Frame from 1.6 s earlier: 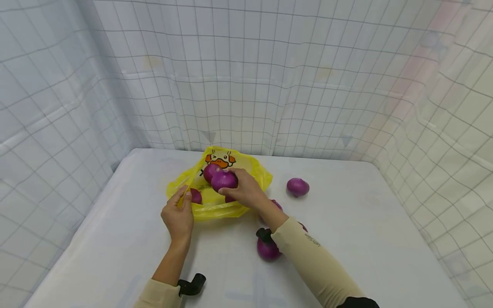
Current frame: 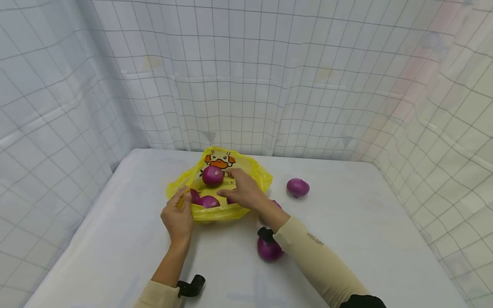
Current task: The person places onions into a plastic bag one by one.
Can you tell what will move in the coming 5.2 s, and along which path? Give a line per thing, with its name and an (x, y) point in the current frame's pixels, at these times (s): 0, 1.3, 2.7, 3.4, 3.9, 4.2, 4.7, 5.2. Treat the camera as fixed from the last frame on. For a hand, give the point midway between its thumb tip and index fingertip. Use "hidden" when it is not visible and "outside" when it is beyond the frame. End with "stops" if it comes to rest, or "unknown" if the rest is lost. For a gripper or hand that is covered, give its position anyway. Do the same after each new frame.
purple onion: (297, 187) (297, 187) (297, 186) (297, 185) (298, 183) (297, 176) (289, 168) (277, 164)
right hand: (213, 182) (259, 171) (292, 179) (291, 183) (291, 181) (290, 174) (281, 166) (269, 163)

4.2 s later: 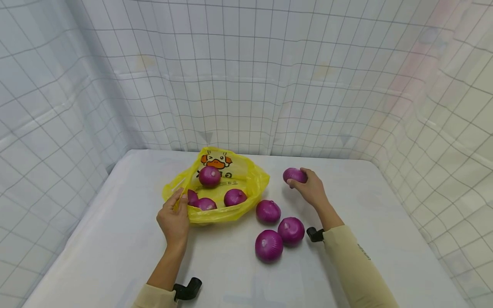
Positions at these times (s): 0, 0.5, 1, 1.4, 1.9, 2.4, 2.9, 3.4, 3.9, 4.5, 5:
purple onion: (294, 176) (286, 169) (274, 165) (259, 165) (234, 171) (221, 178) (217, 184) (214, 190) stops
right hand: (287, 174) (278, 166) (266, 163) (251, 163) (225, 169) (212, 177) (208, 182) (208, 182) (211, 181) (226, 179) (243, 183)

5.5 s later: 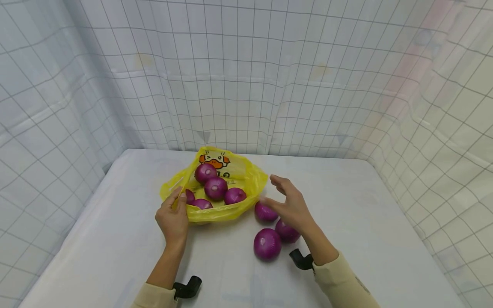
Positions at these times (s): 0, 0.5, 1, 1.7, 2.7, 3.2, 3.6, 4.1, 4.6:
purple onion: (287, 230) (287, 230) (287, 230) (288, 228) (290, 225) (283, 211) (267, 197) (251, 186) (240, 179)
right hand: (258, 188) (274, 199) (280, 214) (279, 222) (281, 219) (274, 206) (259, 193) (243, 180) (231, 173)

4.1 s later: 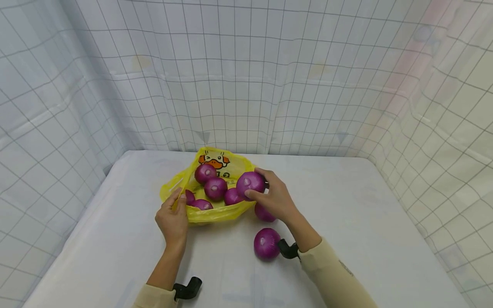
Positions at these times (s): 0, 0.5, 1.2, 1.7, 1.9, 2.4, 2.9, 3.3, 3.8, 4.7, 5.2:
purple onion: (250, 186) (239, 179) (226, 176) (219, 178) (216, 179) (219, 180) stops
right hand: (242, 180) (231, 173) (216, 171) (210, 173) (206, 175) (203, 175) (210, 175) (221, 176) (237, 181) (259, 215) (258, 231)

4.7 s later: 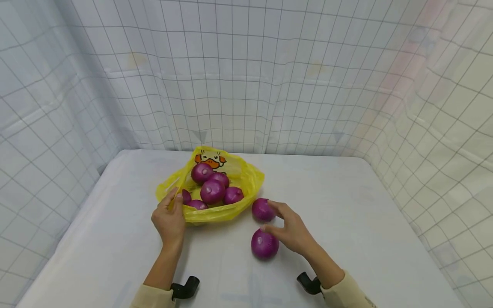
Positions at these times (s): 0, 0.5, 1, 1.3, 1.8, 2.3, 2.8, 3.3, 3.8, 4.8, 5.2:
purple onion: (264, 244) (264, 243) (265, 243) (266, 244) (264, 240) (257, 222) (247, 198) (225, 183) (209, 175) (201, 176) (196, 185)
right hand: (256, 214) (255, 231) (253, 235) (253, 239) (251, 235) (246, 217) (235, 193) (213, 176) (199, 171) (191, 170) (191, 169)

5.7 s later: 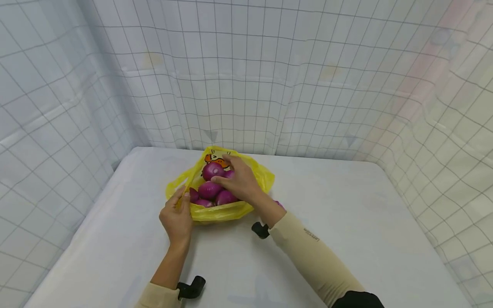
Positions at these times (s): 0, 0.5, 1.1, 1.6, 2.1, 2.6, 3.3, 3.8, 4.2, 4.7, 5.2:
purple onion: (278, 205) (278, 205) (278, 205) (278, 205) (277, 213) (277, 212) (279, 214) (290, 196) (286, 186) (267, 176) (248, 170)
right hand: (210, 167) (232, 171) (257, 180) (268, 193) (268, 205) (267, 207) (269, 208) (278, 193) (272, 182) (256, 172) (240, 167)

